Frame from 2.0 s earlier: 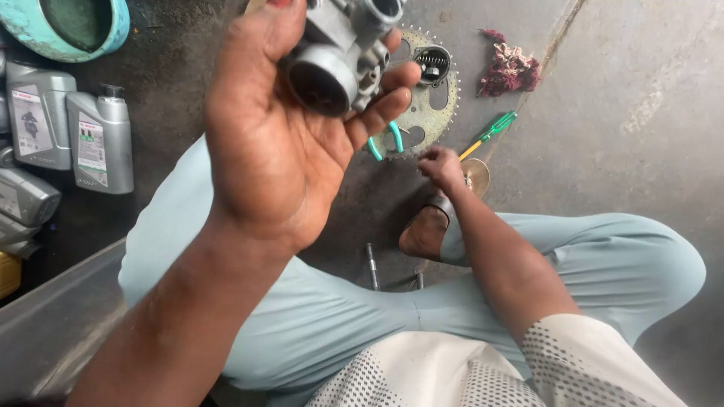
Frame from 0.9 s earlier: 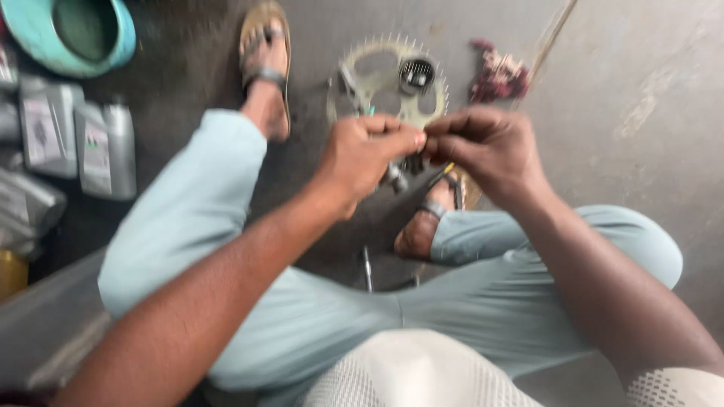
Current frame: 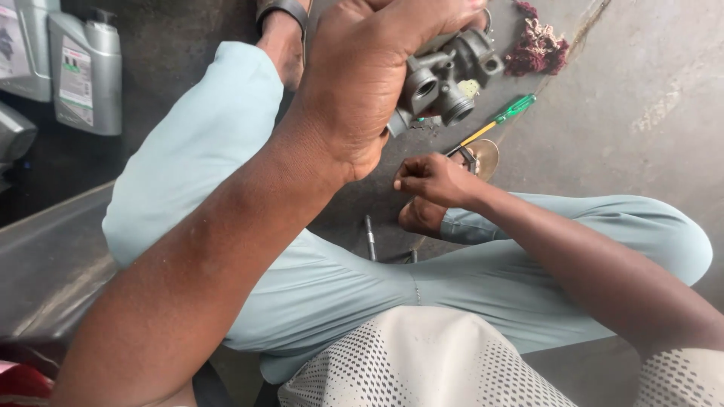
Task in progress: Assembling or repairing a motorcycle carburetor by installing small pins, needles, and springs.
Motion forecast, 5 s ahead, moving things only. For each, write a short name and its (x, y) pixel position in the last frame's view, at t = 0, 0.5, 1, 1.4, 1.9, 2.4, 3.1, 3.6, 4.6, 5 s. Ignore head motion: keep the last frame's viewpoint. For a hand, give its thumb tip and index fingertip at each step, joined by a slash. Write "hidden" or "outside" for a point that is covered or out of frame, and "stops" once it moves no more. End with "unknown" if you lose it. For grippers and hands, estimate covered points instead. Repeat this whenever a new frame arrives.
grey metal carburetor body: (443, 77) (459, 36) (447, 100) (457, 56) (475, 21) (462, 42) (454, 61) (488, 114) (486, 142) (474, 134)
brass needle screw with spring: hidden hidden hidden hidden hidden hidden hidden (544, 31) (533, 81) (570, 58)
left hand: (458, 5)/(469, 7) outside outside outside outside outside outside (506, 69)/(514, 57) (495, 100)/(504, 89) (487, 82)/(496, 82)
right hand: (398, 188)/(401, 189) (351, 165)/(351, 162) (360, 165)/(357, 165) (383, 157)/(378, 159) (478, 89)/(474, 90) (456, 85)/(448, 83) (440, 103)/(446, 94) (540, 49)/(546, 47) (554, 87)/(540, 99) (593, 56)/(561, 75)

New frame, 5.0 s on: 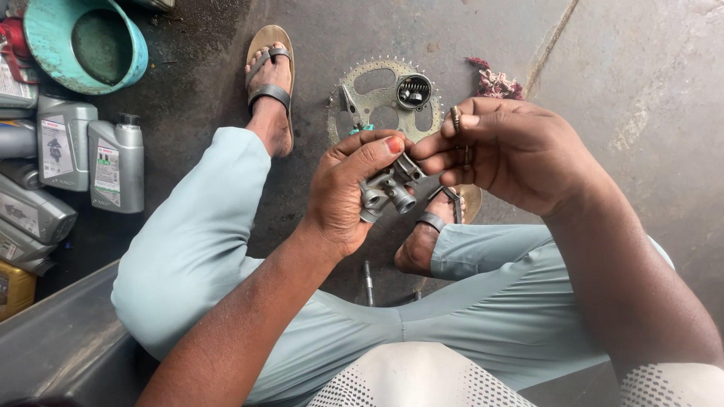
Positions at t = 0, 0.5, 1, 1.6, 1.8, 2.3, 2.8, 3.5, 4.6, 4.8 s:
brass needle screw with spring: (456, 118) (469, 99) (469, 86) (447, 110) (426, 132) (420, 149) (402, 128) stops
small brass pin: (466, 158) (465, 146) (452, 141) hidden hidden hidden hidden hidden hidden hidden
left hand: (391, 145)/(401, 143) (396, 149)/(404, 140) (401, 155)/(403, 148) (394, 145)/(397, 133) (395, 140)/(399, 120) (404, 154)/(414, 141) (387, 138)/(395, 125) stops
right hand: (474, 114)/(453, 131) (482, 99)/(455, 115) (480, 91)/(463, 96) (460, 115)/(442, 93) (444, 130)/(433, 123) (444, 127)/(441, 135) (471, 116)/(441, 98) (469, 113)/(457, 63) (474, 119)/(470, 85) (466, 112)/(464, 82)

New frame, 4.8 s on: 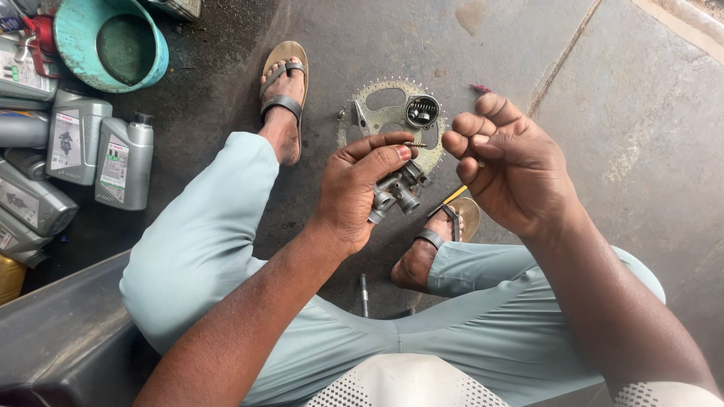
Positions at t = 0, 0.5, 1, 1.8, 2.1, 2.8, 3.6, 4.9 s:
small brass pin: hidden (482, 157) (476, 163) (475, 161) (473, 159) (467, 155) (468, 156) hidden
right hand: (481, 134)/(481, 106) (484, 120)/(475, 94) (479, 124)/(467, 99) (481, 136)/(474, 98) (485, 135)/(484, 104) (479, 119)/(453, 105) (496, 110)/(447, 106) (537, 100)/(434, 108)

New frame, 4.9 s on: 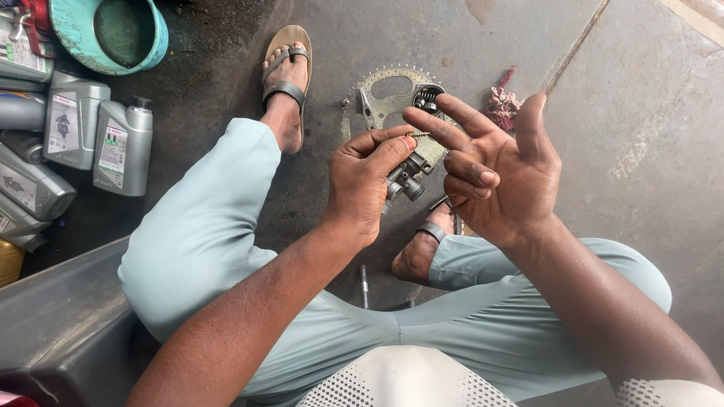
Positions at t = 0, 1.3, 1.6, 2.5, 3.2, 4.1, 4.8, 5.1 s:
grey metal carburetor body: (406, 175) (356, 139) (360, 143) (360, 170) (348, 200) (399, 193) (421, 217) (423, 213)
brass needle screw with spring: (417, 135) (358, 74) (363, 80) (363, 113) (342, 170) (412, 149) (440, 173) (441, 170)
left hand: (405, 142)/(410, 133) (343, 96)/(349, 76) (348, 99)/(356, 80) (344, 126)/(353, 111) (328, 176)/(334, 165) (396, 159)/(405, 148) (424, 180)/(432, 168) (426, 176)/(433, 168)
right hand: (548, 94)/(441, 101) (583, 52)/(557, 51) (475, 96)/(485, 81) (449, 150)/(452, 152) (429, 98)/(431, 95) (453, 78)/(453, 91) (465, 171)/(458, 170) (462, 171)/(455, 170)

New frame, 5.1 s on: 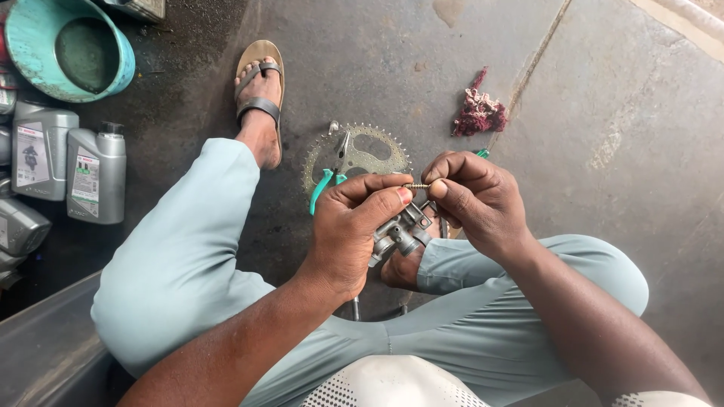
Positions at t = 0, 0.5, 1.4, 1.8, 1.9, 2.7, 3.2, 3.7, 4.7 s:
grey metal carburetor body: (399, 232) (401, 229) (400, 225) (398, 226) (398, 227) (371, 202) (362, 202) (365, 201) (383, 215)
brass needle screw with spring: (416, 185) (412, 184) (413, 186) (416, 183) (416, 183) (393, 158) hidden hidden hidden
left hand: (400, 194)/(408, 184) (400, 191)/(409, 181) (402, 194)/(411, 185) (400, 189)/(409, 180) (402, 189)/(411, 181) (369, 163)/(376, 151) (356, 163)/(364, 150) (358, 163)/(365, 150) (387, 178)/(397, 171)
right hand: (438, 185)/(431, 183) (428, 182)/(431, 179) (419, 191)/(427, 182) (431, 189)/(436, 178) (426, 190)/(432, 179) (415, 151)/(418, 149) (400, 158)/(403, 151) (400, 158)/(404, 150) (470, 172)/(458, 131)

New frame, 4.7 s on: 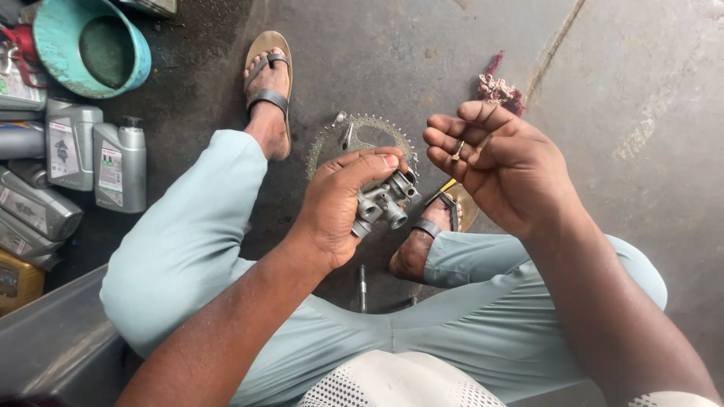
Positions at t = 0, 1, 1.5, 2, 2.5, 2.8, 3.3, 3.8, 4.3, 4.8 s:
grey metal carburetor body: (385, 200) (392, 206) (394, 216) (373, 183) (359, 166) (359, 160) (355, 159) (346, 151) (320, 138) (305, 213)
left hand: (388, 162)/(399, 154) (389, 161)/(409, 162) (403, 176)/(413, 173) (370, 141)/(383, 142) (349, 122)/(361, 121) (350, 116)/(363, 114) (348, 112)/(358, 110) (338, 106)/(351, 102) (310, 95)/(315, 91) (304, 189)/(309, 196)
right hand: (476, 154)/(463, 111) (421, 188)/(410, 165) (423, 181)/(419, 169) (477, 123)/(470, 104) (715, 46)/outside outside outside outside (687, 53)/(689, 44) (447, 123)/(438, 116)

